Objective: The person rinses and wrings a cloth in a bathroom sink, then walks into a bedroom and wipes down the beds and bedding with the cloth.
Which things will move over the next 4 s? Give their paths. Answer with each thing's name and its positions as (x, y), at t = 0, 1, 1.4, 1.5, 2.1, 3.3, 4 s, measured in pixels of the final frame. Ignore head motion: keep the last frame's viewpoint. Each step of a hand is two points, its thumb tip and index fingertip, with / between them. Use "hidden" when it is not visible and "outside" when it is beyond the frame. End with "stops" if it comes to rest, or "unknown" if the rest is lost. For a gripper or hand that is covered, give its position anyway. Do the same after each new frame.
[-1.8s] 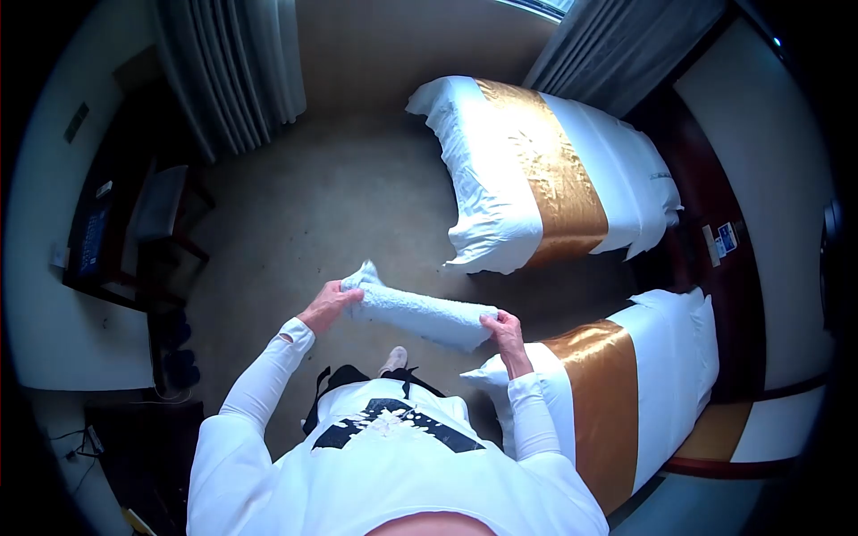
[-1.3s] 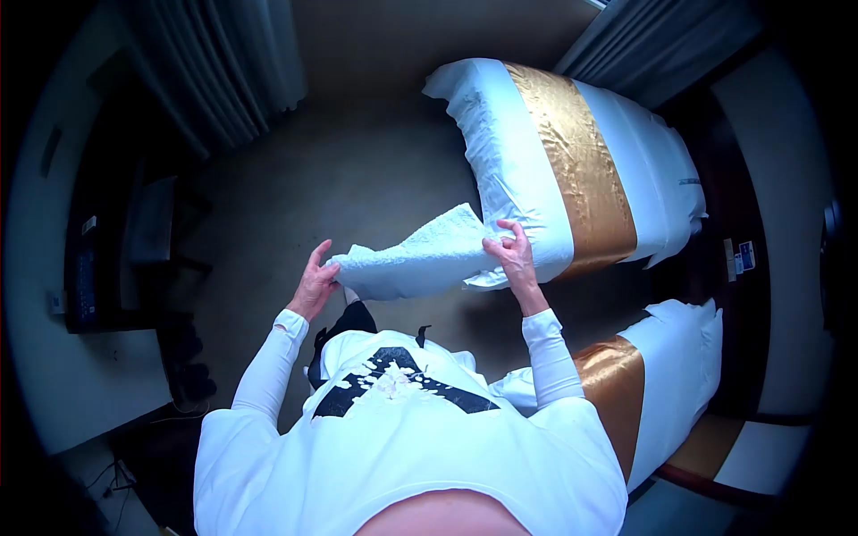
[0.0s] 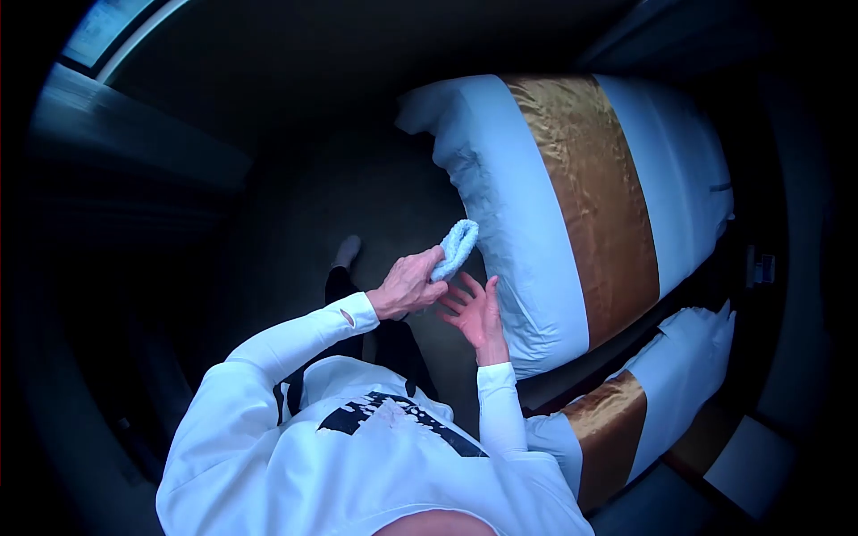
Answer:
light blue fluffy cloth: (456, 251) (464, 149) (505, 276) (505, 303) (459, 164) (493, 267) (519, 397)
left hand: (442, 288)/(439, 270) (450, 161)/(453, 162) (450, 161)/(452, 163) (450, 162)/(452, 163) (451, 158)/(454, 158) (479, 236)/(482, 235) (477, 234)/(477, 232)
right hand: (494, 277)/(455, 273) (466, 174)/(463, 170) (502, 289)/(501, 284) (503, 312)/(503, 308) (459, 175)/(459, 179) (489, 283)/(488, 284) (521, 402)/(527, 406)

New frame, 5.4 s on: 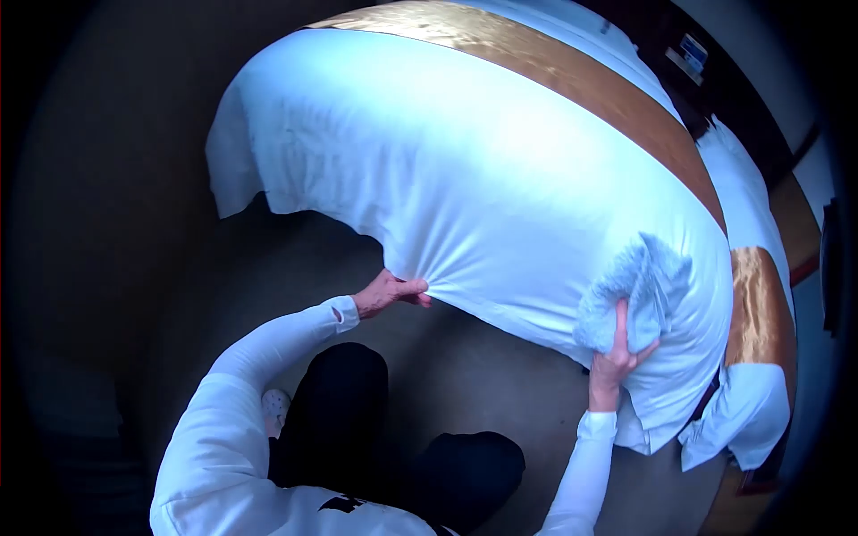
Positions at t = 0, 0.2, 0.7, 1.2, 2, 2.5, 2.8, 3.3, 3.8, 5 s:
light blue fluffy cloth: (635, 292) (572, 367) (315, 164) (329, 163) (278, 97) (257, 290) (222, 228) (367, 237) (608, 388) (605, 439)
left hand: (427, 283)/(428, 283) (421, 294)/(426, 285) (300, 195)/(317, 200) (290, 213)/(300, 213) (211, 254)/(215, 249) (221, 276)/(223, 274) (256, 284)/(257, 278) (292, 264)/(290, 260) (335, 320)/(335, 320) (598, 463)/(595, 434)
right hand: (602, 323)/(619, 305) (567, 378)/(572, 365) (344, 179)/(328, 142) (345, 197)/(319, 173) (290, 129)/(270, 108) (256, 299)/(258, 288) (236, 245)/(219, 219) (393, 270)/(373, 255) (602, 400)/(634, 376) (623, 491)/(608, 470)

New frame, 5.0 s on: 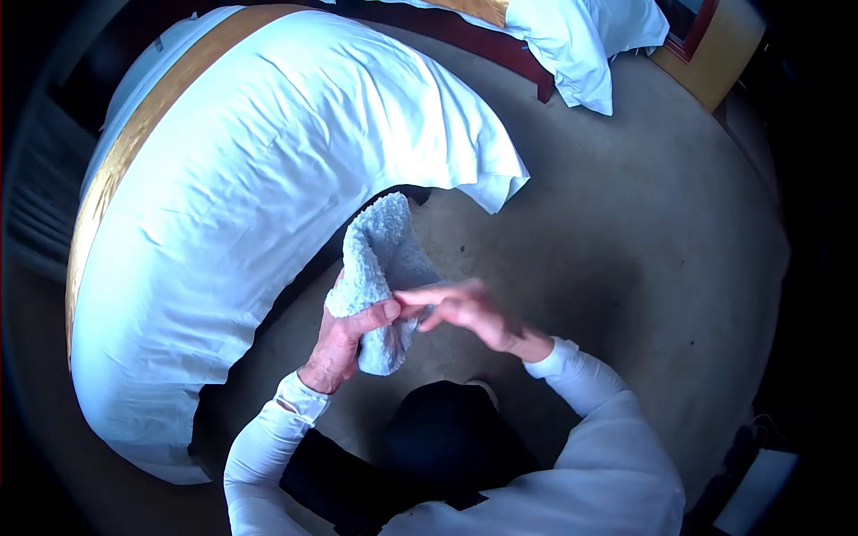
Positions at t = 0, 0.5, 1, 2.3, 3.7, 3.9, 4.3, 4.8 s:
light blue fluffy cloth: (378, 279) (337, 112) (428, 140) (362, 47) (402, 184) (447, 333) (282, 141) (429, 296)
left hand: (387, 312)/(382, 280) (377, 186)/(307, 117) (456, 164)/(428, 124) (382, 86)/(373, 81) (428, 225)/(419, 184) (444, 335)/(436, 303) (342, 181)/(330, 142) (435, 316)/(420, 278)
right hand: (464, 285)/(424, 290) (472, 172)/(459, 182) (574, 107)/(554, 123) (423, 254)/(426, 254) (465, 241)/(475, 225) (482, 238)/(487, 227) (478, 241)/(482, 212) (479, 240)/(483, 220)

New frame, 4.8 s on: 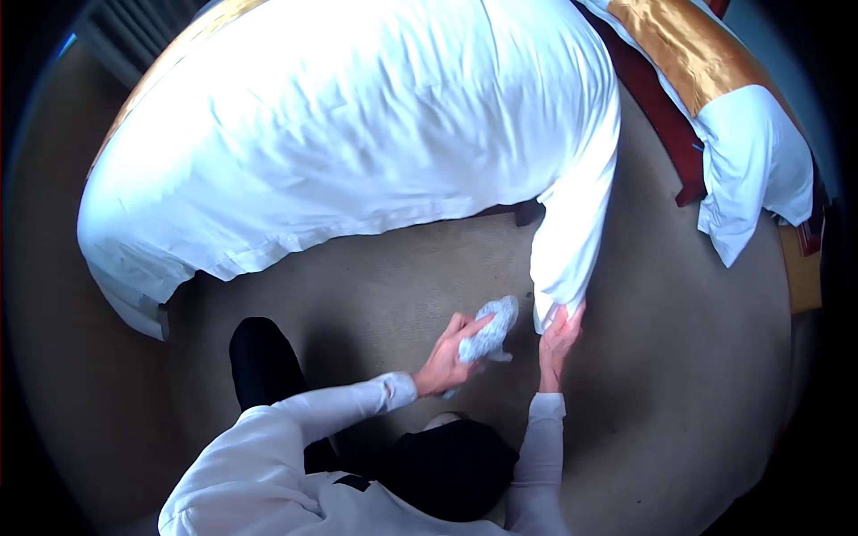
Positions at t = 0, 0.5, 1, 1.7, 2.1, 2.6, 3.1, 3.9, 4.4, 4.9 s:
light blue fluffy cloth: (487, 332) (447, 159) (463, 337) (450, 343) (431, 328) (186, 144) (323, 274) (203, 262) (271, 281) (733, 347)
left hand: (479, 354)/(491, 311) (468, 196)/(495, 159) (453, 352)/(478, 318) (449, 414)/(471, 366) (356, 388)/(363, 374) (338, 411)/(334, 408) (342, 438)/(340, 427) (264, 474)/(272, 464) unknown
right hand: (562, 307)/(577, 290) (557, 305)/(574, 287) (565, 292)/(582, 279) (488, 390)/(464, 340) (430, 357)/(453, 308) (216, 194)/(168, 182) (335, 298)/(310, 278) (185, 289)/(185, 279) unknown

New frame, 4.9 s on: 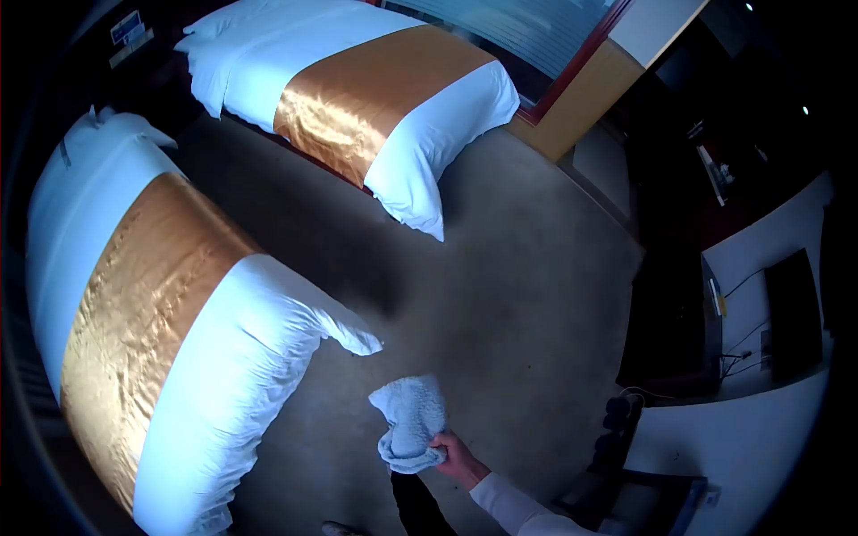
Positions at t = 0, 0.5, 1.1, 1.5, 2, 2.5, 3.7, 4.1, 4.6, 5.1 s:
light blue fluffy cloth: (372, 393) (498, 294) (466, 166) (438, 133) (421, 205) (449, 122) (471, 156) (450, 139) (484, 94) (483, 132)

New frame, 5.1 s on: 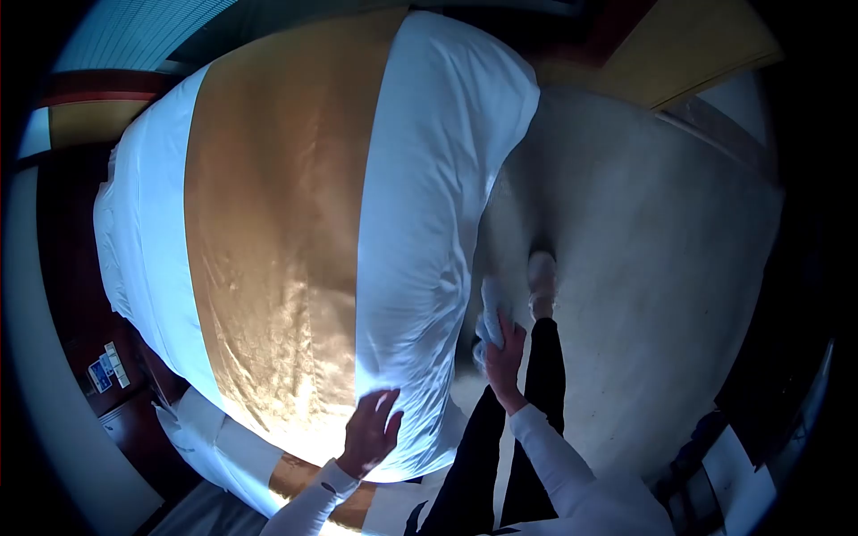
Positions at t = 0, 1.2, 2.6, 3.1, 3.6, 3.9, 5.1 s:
light blue fluffy cloth: (491, 322) (502, 245) (487, 76) (656, 339) (701, 317) (659, 378) (414, 520)
left hand: (399, 414)/(396, 394) (432, 208)/(424, 169) unknown
right hand: (488, 341)/(495, 314) (498, 233)/(497, 217) (502, 99)/(490, 85) (658, 351)/(663, 332) (705, 330)/(699, 297) (679, 384)/(658, 362) (418, 532)/(400, 508)

